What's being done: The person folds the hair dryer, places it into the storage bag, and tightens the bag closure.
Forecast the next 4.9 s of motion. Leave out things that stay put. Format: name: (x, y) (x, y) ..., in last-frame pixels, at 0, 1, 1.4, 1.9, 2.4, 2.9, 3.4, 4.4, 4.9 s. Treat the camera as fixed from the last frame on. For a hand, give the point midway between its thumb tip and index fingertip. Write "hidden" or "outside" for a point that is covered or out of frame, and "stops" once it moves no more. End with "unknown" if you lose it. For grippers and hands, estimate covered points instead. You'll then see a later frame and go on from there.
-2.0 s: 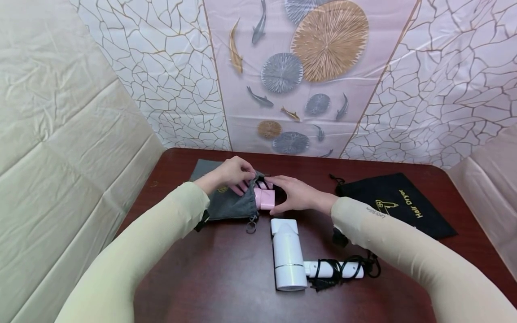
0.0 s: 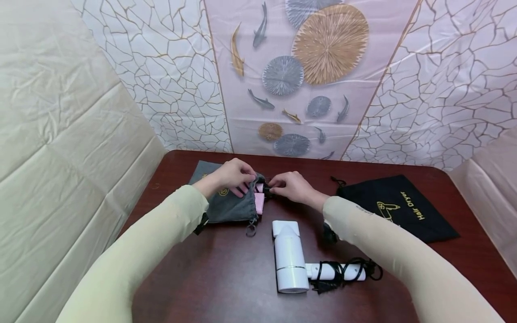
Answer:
pink hair dryer: (259, 200) hidden hidden hidden hidden hidden (255, 186) (256, 179) (255, 179)
gray drawstring bag: (225, 195) (226, 197) (225, 195) (224, 195) (226, 195) (228, 192) (245, 184) stops
left hand: (261, 178) (262, 192) (261, 208) (252, 238) (249, 234) (241, 220) (224, 190) (222, 181) (220, 180)
right hand: (275, 188) (271, 186) (271, 183) (278, 187) (279, 190) (284, 185) (288, 174) (293, 173) (292, 173)

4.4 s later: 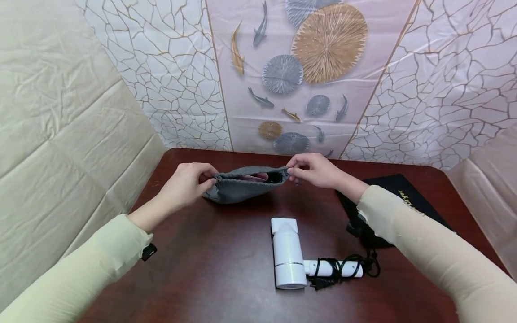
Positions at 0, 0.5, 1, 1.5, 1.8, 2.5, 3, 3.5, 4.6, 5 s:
gray drawstring bag: (244, 185) (243, 185) (245, 184) (243, 184) (243, 184) (246, 183) (244, 181) (243, 179) (233, 189) (233, 189)
left hand: (222, 178) (220, 178) (216, 180) (224, 176) (229, 176) (212, 173) (195, 176) (182, 181) (187, 173) (191, 173)
right hand: (292, 171) (291, 171) (291, 171) (286, 174) (285, 175) (303, 174) (323, 170) (337, 178) (288, 190) (285, 192)

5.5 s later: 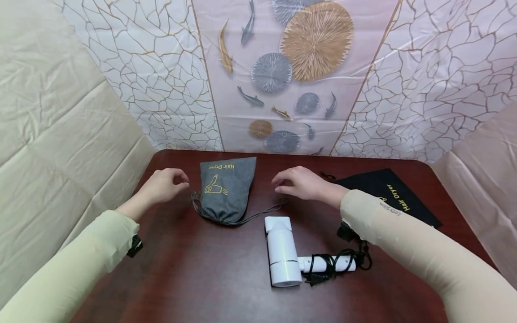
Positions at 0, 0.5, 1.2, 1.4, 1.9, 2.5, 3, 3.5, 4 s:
white hair dryer with black cord: (295, 259) (295, 259) (295, 259) (295, 259) (295, 259) (295, 259) (295, 258) (292, 253) (284, 248)
left hand: (195, 183) (213, 188) (239, 199) (244, 206) (253, 215) (262, 224) (266, 233) (264, 236) (263, 245)
right hand: (279, 187) (292, 191) (310, 208) (313, 217) (319, 232) (319, 256) (315, 262) (312, 250) (302, 239)

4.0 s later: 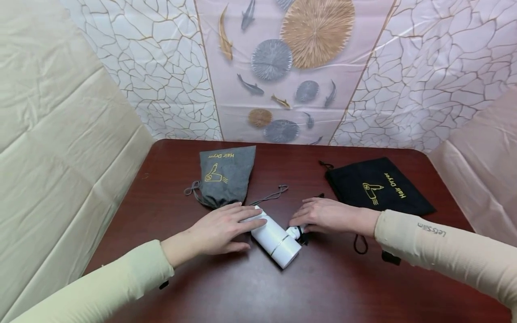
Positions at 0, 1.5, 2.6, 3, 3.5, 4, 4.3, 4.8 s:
white hair dryer with black cord: (284, 235) (289, 237) (294, 228) (292, 225) (288, 221) stops
left hand: (263, 232) (282, 238) (288, 232) (286, 230) stops
right hand: (302, 227) (327, 216) (323, 188) (316, 181) (308, 176) (302, 173) (299, 172) (288, 179)

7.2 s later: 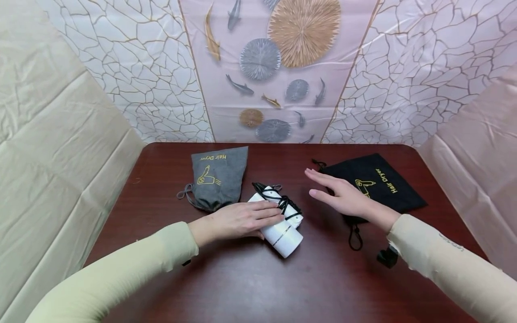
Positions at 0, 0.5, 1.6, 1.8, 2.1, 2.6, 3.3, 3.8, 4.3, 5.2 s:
white hair dryer with black cord: (277, 218) (274, 219) (268, 214) (268, 214) (268, 213) (269, 206) (272, 198) stops
left hand: (278, 226) (276, 226) (266, 220) (269, 225) (273, 226) (271, 217) (275, 206) (273, 204) (270, 209) (268, 204)
right hand: (313, 181) (323, 188) (340, 189) (339, 191) (339, 193) (344, 190) (352, 179) (352, 180) (348, 181) (347, 181)

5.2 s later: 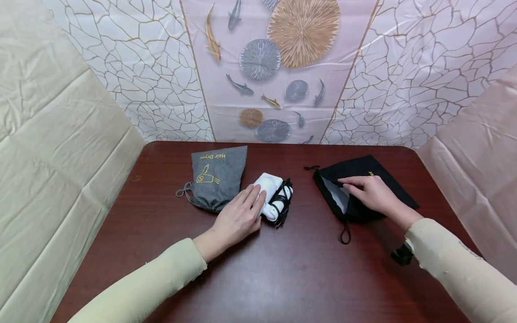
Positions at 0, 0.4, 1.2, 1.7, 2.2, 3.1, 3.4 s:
white hair dryer with black cord: (270, 198) (272, 195) (302, 203) (306, 206) (297, 200) (292, 196) (291, 194)
black drawstring bag: (364, 187) (356, 186) (340, 186) (333, 183) (322, 183) (313, 175) (311, 176)
left hand: (267, 203) (267, 199) (292, 206) (296, 209) (292, 202) (290, 194) (289, 191)
right hand: (345, 181) (343, 178) (331, 175) (324, 175) (318, 180) (313, 185) (311, 186)

